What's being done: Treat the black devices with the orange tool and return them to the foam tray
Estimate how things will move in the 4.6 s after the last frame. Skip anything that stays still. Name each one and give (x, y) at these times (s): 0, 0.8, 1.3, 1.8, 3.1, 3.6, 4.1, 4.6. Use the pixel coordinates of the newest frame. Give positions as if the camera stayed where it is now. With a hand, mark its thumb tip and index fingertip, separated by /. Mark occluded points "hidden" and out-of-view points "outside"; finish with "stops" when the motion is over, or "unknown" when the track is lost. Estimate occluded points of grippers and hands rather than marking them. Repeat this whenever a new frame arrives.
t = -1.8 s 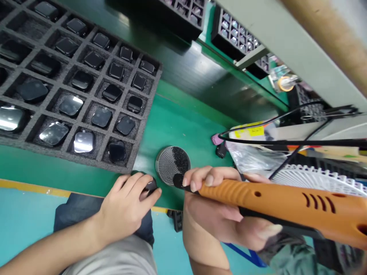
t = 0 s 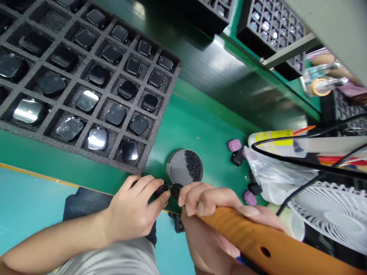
orange electric screwdriver: (264, 241) hidden hidden (349, 259) (318, 253) outside (303, 266) (278, 253)
black square device: (159, 191) (68, 55) hidden hidden (48, 16) stops
black square device: (85, 38) (85, 38) (85, 38) hidden (155, 188) (156, 192) stops
left hand: (161, 203)/(168, 194) (83, 68)/(95, 64) (71, 36)/(72, 26) unknown

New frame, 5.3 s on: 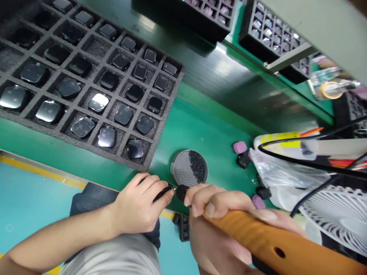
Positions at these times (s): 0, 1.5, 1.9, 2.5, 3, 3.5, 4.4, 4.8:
orange electric screwdriver: (278, 244) (270, 240) (262, 241) (329, 243) (322, 244) (319, 245) (293, 250) (279, 244)
black square device: (163, 191) (162, 191) (162, 191) (159, 182) (160, 189) stops
right hand: outside/(261, 215) outside/(253, 214) outside/(248, 211) outside/(290, 207) outside/(275, 208) outside/(271, 208) outside/(264, 222) outside/(250, 212)

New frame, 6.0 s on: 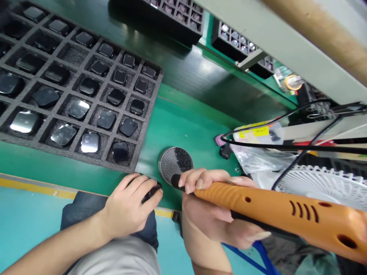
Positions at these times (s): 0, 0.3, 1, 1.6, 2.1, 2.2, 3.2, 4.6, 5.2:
orange electric screwdriver: (268, 207) (266, 227) (245, 224) (288, 232) (269, 205) (269, 205) (257, 224) hidden (280, 220)
black square device: (151, 190) (151, 190) (151, 190) (149, 189) (151, 188) (151, 188) (151, 189) (117, 122) hidden
black square device: (99, 68) (99, 68) (99, 68) (99, 68) (99, 68) (99, 68) (99, 68) (99, 68) (106, 73)
left hand: (153, 199)/(161, 192) (156, 197)/(162, 191) (154, 197)/(162, 191) (156, 197)/(162, 188) (157, 202)/(160, 190) (152, 201)/(161, 191) (161, 200)/(162, 191) (114, 120)/(123, 117) (105, 70)/(92, 57)
right hand: (288, 242)/(239, 186) outside/(246, 202) outside/(221, 199) (297, 261)/(238, 194) (272, 229)/(232, 178) (272, 228)/(233, 179) outside/(228, 196) unknown

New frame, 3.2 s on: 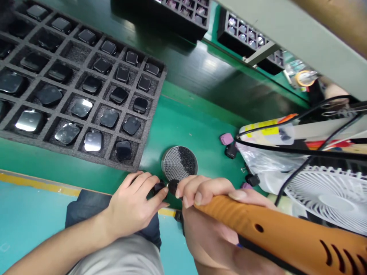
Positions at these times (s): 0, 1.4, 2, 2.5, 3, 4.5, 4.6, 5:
orange electric screwdriver: (270, 229) hidden (295, 225) (300, 201) (287, 201) (250, 226) (258, 228) (291, 236)
black square device: (155, 188) (121, 121) hidden hidden (75, 52) stops
black square device: (102, 65) (102, 65) (109, 71) (118, 78) (152, 186) stops
left hand: (165, 200)/(166, 190) (117, 118)/(127, 115) (108, 67)/(95, 55) (131, 90)/(121, 73) (150, 194)/(161, 188) (155, 195)/(163, 189) stops

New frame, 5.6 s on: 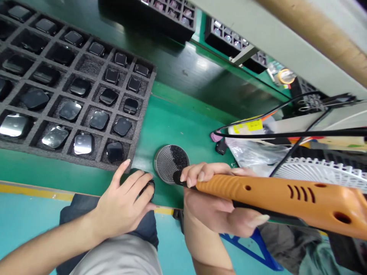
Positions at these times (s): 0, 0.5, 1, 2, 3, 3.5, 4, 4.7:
orange electric screwdriver: (268, 196) (266, 195) (253, 219) (228, 227) (271, 203) (253, 226) (240, 224) (249, 229)
right hand: (271, 220)/(239, 173) (265, 215)/(234, 171) (272, 255)/(229, 194) (231, 271)/(202, 193) (280, 233)/(241, 181) outside/(228, 198) (281, 265)/(216, 198) outside/(218, 198)

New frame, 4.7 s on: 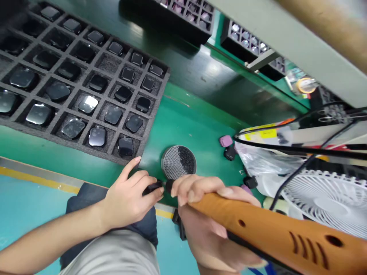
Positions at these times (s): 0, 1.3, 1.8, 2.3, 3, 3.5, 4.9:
orange electric screwdriver: (261, 228) (271, 231) (253, 221) (241, 224) (254, 227) (257, 222) (292, 214)
black square device: (153, 187) (154, 187) (154, 186) (153, 187) (148, 179) (112, 56) (110, 63)
black square device: (128, 74) (128, 74) (128, 74) (128, 74) (128, 74) (128, 74) (159, 189)
left hand: (158, 194)/(161, 190) (161, 200)/(163, 190) (162, 199)/(162, 190) (162, 198)/(162, 190) (154, 184)/(154, 164) (119, 53)/(117, 56) (155, 195)/(172, 190)
right hand: (296, 274)/(230, 196) outside/(247, 205) (293, 264)/(229, 195) (281, 262)/(218, 195) (266, 265)/(233, 204) (283, 263)/(236, 201) (299, 244)/(264, 188)

